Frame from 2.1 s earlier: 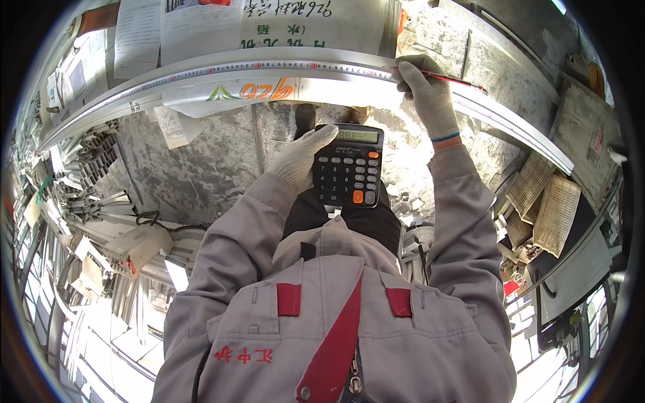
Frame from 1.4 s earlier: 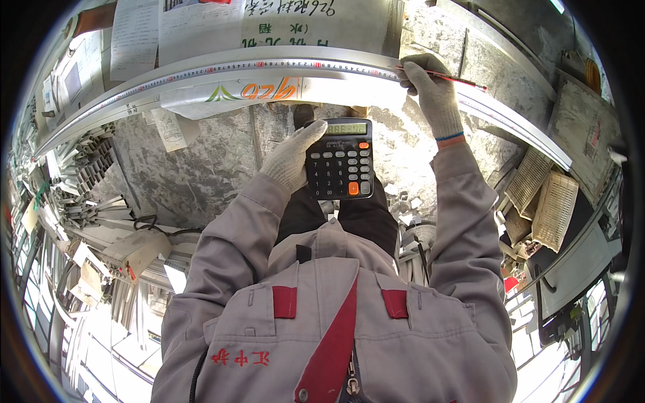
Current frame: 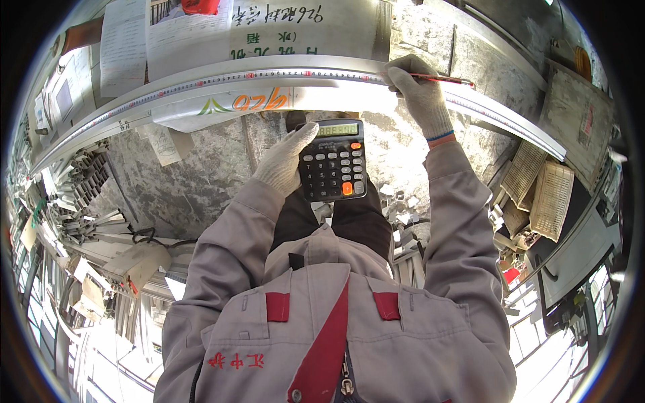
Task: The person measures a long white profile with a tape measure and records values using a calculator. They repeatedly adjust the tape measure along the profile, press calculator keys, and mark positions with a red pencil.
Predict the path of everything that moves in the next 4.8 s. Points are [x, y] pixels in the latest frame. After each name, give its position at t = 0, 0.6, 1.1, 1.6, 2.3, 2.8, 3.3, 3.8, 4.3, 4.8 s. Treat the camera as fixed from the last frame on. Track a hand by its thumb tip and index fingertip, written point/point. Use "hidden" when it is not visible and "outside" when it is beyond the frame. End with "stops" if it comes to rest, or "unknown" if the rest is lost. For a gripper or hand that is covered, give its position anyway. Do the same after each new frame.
black desktop calculator: [333, 160] [333, 163] [331, 163] [333, 164] [333, 165] [333, 164] [328, 166] [328, 165] [323, 152] [324, 146]
red pencil: [436, 78] [418, 74] [414, 74] [412, 74] [411, 74] [411, 76] [414, 88] [409, 88] [420, 148] [382, 174]
left hand: [312, 126]/[321, 124] [313, 127]/[322, 129] [311, 129]/[320, 130] [312, 127]/[321, 132] [313, 130]/[323, 131] [312, 129]/[322, 132] [306, 130]/[318, 134] [306, 130]/[317, 133] [300, 117]/[311, 113] [301, 108]/[316, 103]
right hand: [391, 70]/[386, 72] [367, 70]/[364, 71] [368, 69]/[364, 69] [365, 68]/[363, 69] [364, 69]/[364, 69] [364, 69]/[365, 69] [371, 69]/[372, 68] [371, 69]/[369, 68] [387, 117]/[380, 108] [351, 159]/[350, 146]

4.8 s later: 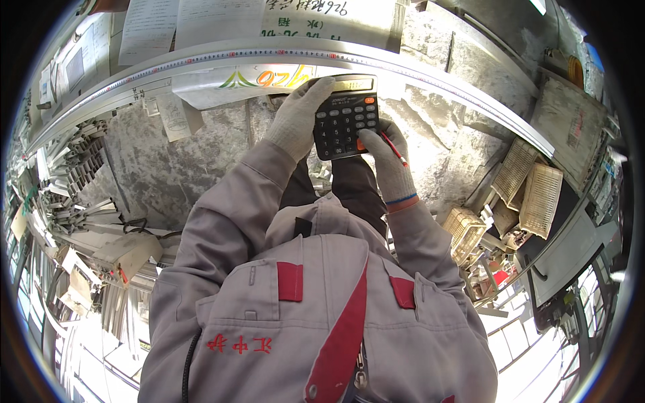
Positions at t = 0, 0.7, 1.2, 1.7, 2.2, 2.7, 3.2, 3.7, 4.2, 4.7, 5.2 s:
black desktop calculator: [346, 117] [347, 117] [338, 116] [341, 119] [354, 121] [362, 119] [361, 119] [363, 118] [361, 119] [356, 119] [351, 120]
red pencil: [393, 148] [366, 139] [383, 144] [412, 148] [462, 105] [457, 78] [457, 77] [463, 76] [465, 78] [457, 75] [474, 80]
left hand: [329, 81]/[340, 80] [335, 84]/[342, 86] [313, 81]/[329, 82] [316, 80]/[332, 85] [335, 83]/[342, 82] [346, 82]/[348, 83] [347, 83]/[349, 85] [351, 82]/[351, 84] [346, 83]/[349, 84] [343, 85]/[344, 85] [336, 86]/[336, 85]
right hand: [367, 132]/[365, 123] [333, 135]/[364, 119] [357, 142]/[363, 120] [391, 134]/[385, 118] [430, 83]/[421, 79] [424, 64]/[417, 65] [424, 66]/[416, 66] [429, 64]/[422, 66] [430, 65]/[426, 67] [420, 63]/[415, 65] [440, 71]/[436, 72]

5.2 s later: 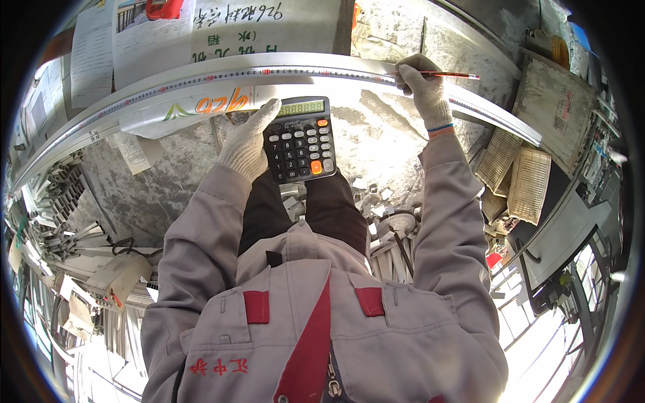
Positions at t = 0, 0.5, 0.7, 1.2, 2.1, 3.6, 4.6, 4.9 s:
red pencil: [443, 74] [442, 74] [441, 74] [436, 75] [397, 68] [393, 72] [393, 80] [403, 83]
left hand: [276, 104]/[281, 100] [280, 105]/[283, 100] [281, 105]/[286, 101] [284, 105]/[289, 99] [284, 103]/[293, 99] [289, 108]/[298, 106] [282, 110]/[293, 110] [282, 109]/[292, 108]
right hand: [401, 67]/[398, 69] [399, 67]/[396, 69] [398, 67]/[395, 69] [392, 66]/[389, 67] [350, 66]/[347, 64] [345, 67]/[347, 66] [349, 66]/[349, 65] [361, 62]/[361, 60]

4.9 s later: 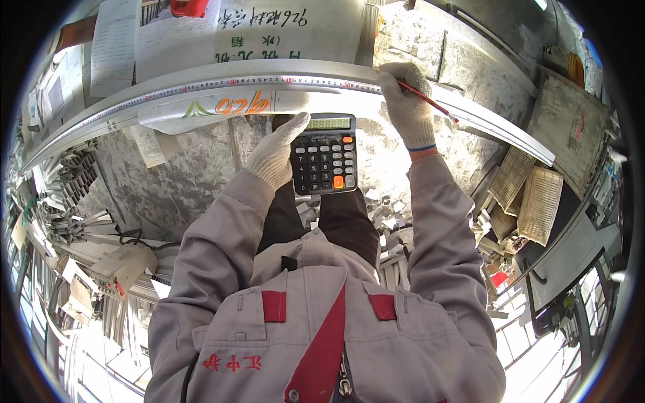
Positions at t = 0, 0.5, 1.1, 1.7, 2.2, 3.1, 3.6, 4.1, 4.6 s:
black desktop calculator: [324, 154] [333, 136] [351, 138] [343, 140] [331, 137] [322, 141] [332, 141] [338, 149] [346, 140]
red pencil: [423, 98] [414, 168] [410, 159] [369, 153] [368, 161] [405, 186] [450, 163] [452, 117] [448, 109]
left hand: [302, 116]/[312, 116] [301, 99]/[313, 99] [323, 94]/[336, 92] [317, 97]/[330, 97] [293, 94]/[310, 94] [284, 94]/[309, 96] [299, 98]/[314, 97] [321, 110]/[327, 109] [333, 97]/[339, 100]
right hand: [383, 75]/[383, 73] [385, 142]/[372, 133] [375, 147]/[375, 138] [334, 155]/[361, 135] [326, 172]/[360, 134] [363, 173]/[351, 152] [419, 141]/[405, 120] [420, 104]/[407, 102] [409, 92]/[401, 86]

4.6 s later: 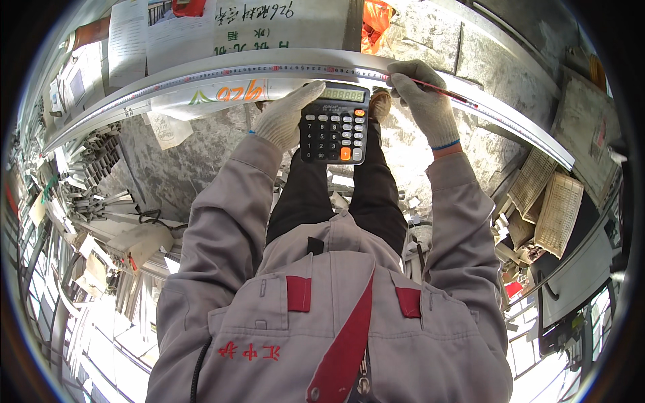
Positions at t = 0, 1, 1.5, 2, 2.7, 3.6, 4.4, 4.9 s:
black desktop calculator: [335, 124] [336, 121] [338, 122] [341, 126] [345, 142] [343, 140] [339, 142] [336, 142]
red pencil: [440, 92] [455, 78] [436, 74] [424, 72] [421, 70] [420, 71] [423, 90] [416, 91]
left hand: [319, 82]/[329, 86] [323, 77]/[328, 79] [324, 94]/[326, 79] [325, 83]/[335, 86] [329, 130]/[337, 101] [332, 116]/[333, 99] [323, 122]/[326, 102] [321, 106]/[330, 104]
right hand: [397, 75]/[390, 70] [411, 66]/[407, 69] [392, 67]/[388, 69] [377, 67]/[377, 66] [377, 68]/[375, 68] [375, 67]/[376, 66] [381, 72]/[379, 71] [378, 72]/[376, 71]

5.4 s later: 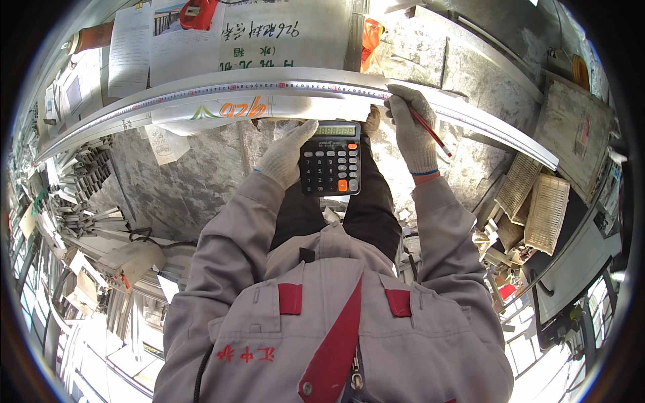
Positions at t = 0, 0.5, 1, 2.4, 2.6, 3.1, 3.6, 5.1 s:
black desktop calculator: [331, 158] [316, 153] [315, 154] [323, 148] [325, 148] [318, 149] [323, 150] [357, 142]
red pencil: [426, 127] [387, 181] [384, 175] [351, 173] [349, 171] [384, 184] [405, 185] [473, 115]
left hand: [311, 123]/[320, 123] [294, 118]/[304, 116] [293, 119]/[303, 118] [295, 115]/[302, 115] [297, 116]/[304, 116] [291, 114]/[306, 113] [298, 113]/[312, 115] [350, 106]/[350, 100]
right hand: [394, 100]/[388, 91] [359, 160]/[347, 152] [350, 160]/[345, 152] [317, 182]/[355, 147] [316, 176]/[354, 147] [353, 173]/[348, 157] [379, 166]/[370, 150] [440, 101]/[436, 99]

